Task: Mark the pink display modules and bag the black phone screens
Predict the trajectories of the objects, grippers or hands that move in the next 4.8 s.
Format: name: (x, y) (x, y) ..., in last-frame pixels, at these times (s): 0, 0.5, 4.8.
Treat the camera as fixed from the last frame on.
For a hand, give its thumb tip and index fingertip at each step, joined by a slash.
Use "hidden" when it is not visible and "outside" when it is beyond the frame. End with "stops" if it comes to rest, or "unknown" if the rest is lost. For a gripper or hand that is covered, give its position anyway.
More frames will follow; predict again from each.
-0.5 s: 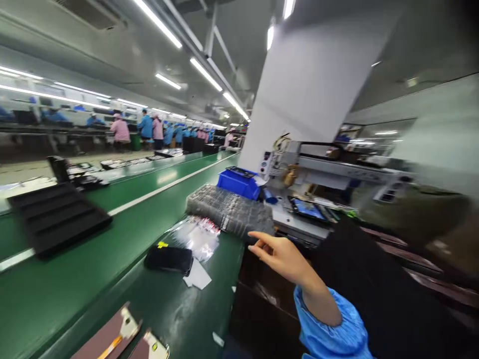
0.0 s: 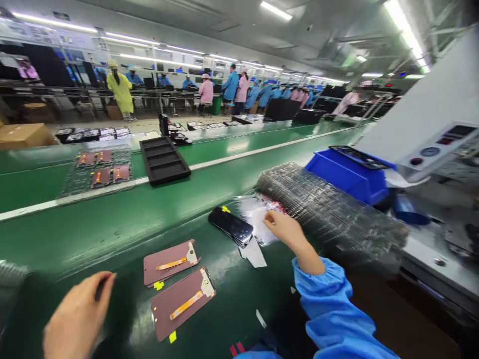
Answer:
left hand: (112, 282)/(113, 282) (119, 303)/(115, 311) unknown
right hand: (258, 219)/(260, 220) (269, 228)/(271, 228) (222, 223)/(228, 209)

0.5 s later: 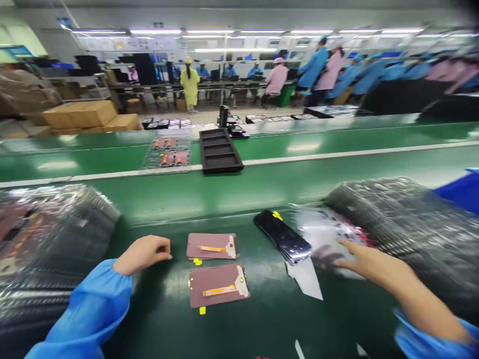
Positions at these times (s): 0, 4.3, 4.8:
black phone screen with yellow tab: (282, 235) (282, 235) (280, 224)
right hand: (337, 251)/(343, 252) (272, 224)/(284, 211) (274, 234)/(284, 218)

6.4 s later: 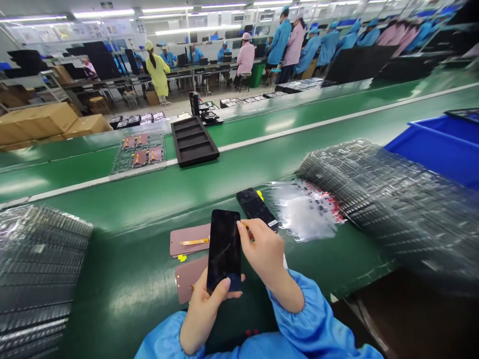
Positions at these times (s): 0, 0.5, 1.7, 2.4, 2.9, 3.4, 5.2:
black phone screen with yellow tab: (225, 251) (203, 242) (215, 257) (202, 244) (200, 243) (205, 244) (115, 278)
right hand: (240, 225)/(239, 227) (221, 314)/(220, 322) (269, 259)/(268, 270) (204, 354)/(197, 352) outside (228, 300)/(215, 287) (270, 203)/(269, 208)

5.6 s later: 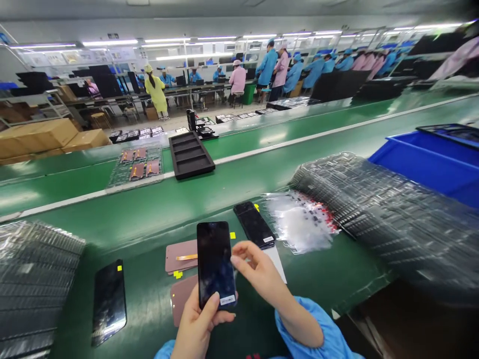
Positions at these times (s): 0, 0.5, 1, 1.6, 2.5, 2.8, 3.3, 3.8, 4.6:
black phone screen with yellow tab and white label: (216, 264) (221, 269) (202, 265) (209, 270) (210, 270) (197, 263) (195, 259) (198, 261) (197, 265)
left hand: (220, 291)/(221, 277) (222, 298)/(221, 281) (208, 295)/(209, 279) (211, 306)/(216, 284) (211, 307)/(215, 283) (201, 297)/(205, 279) (199, 292)/(188, 269) (204, 291)/(193, 271) (208, 297)/(193, 278)
right hand: (230, 258)/(232, 257) (240, 242)/(238, 247) (243, 342)/(247, 354) (269, 292)/(268, 303) (266, 283)/(263, 292) (234, 321)/(226, 322) outside outside outside

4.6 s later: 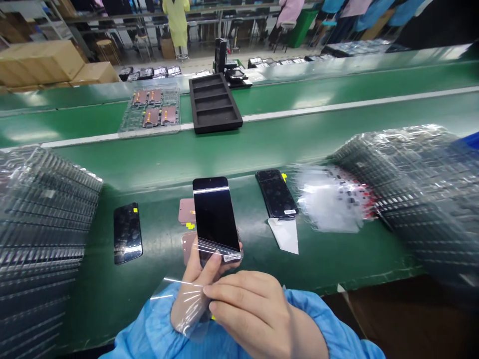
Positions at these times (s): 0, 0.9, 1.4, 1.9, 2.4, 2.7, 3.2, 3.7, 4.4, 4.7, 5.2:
black phone screen with yellow tab and white label: (216, 220) (216, 223) (222, 228) (229, 237) (238, 238) (235, 233) (221, 231) (233, 240) (234, 241) (235, 241) (243, 246)
white wiping cloth: (284, 235) (284, 235) (284, 235) (284, 235) (284, 235) (284, 235) (282, 249) (249, 237) (247, 248) (247, 244) (288, 218)
left hand: (223, 251)/(204, 231) (221, 254)/(206, 230) (219, 253)/(214, 228) (227, 261)/(222, 232) (239, 269)/(222, 229) (232, 253)/(219, 229) (229, 246)/(217, 230) (238, 259)/(227, 235) (239, 262)/(229, 236) (239, 262)/(228, 236) (245, 269)/(234, 241)
right hand: (221, 318)/(211, 312) (226, 309)/(213, 304) (240, 240)/(264, 197) (249, 226)/(245, 229) (230, 242)/(232, 250) (244, 248)/(234, 241) (280, 243)/(283, 253) (250, 239)/(250, 244) (250, 249)/(247, 255) (251, 249)/(248, 255) (307, 216)/(302, 216)

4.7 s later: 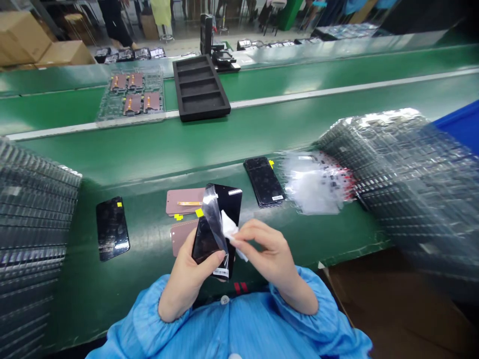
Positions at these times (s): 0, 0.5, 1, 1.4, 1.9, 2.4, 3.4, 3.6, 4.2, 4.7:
black phone screen with yellow tab and white label: (219, 230) (226, 235) (225, 233) (226, 233) (224, 235) (4, 264) (67, 239) stops
black phone screen with yellow tab and white label: (263, 182) (263, 182) (263, 182) (263, 182) (263, 182) (263, 182) (269, 174) (258, 178) (219, 227) (211, 226)
white wiping cloth: (232, 232) (272, 205) (302, 207) (309, 213) stops
left hand: (224, 251)/(214, 226) (230, 257)/(220, 230) (230, 255)/(219, 230) (229, 257)/(218, 227) (226, 257)/(220, 229) (83, 241)/(73, 228) unknown
right hand: (235, 237)/(232, 243) (289, 201)/(285, 201) (304, 205)/(302, 198) (251, 222)/(248, 203) (249, 221)/(245, 202) (259, 210)/(256, 201) (282, 172)/(278, 179) (271, 181)/(265, 189) (235, 209)/(227, 211) (294, 267)/(284, 271)

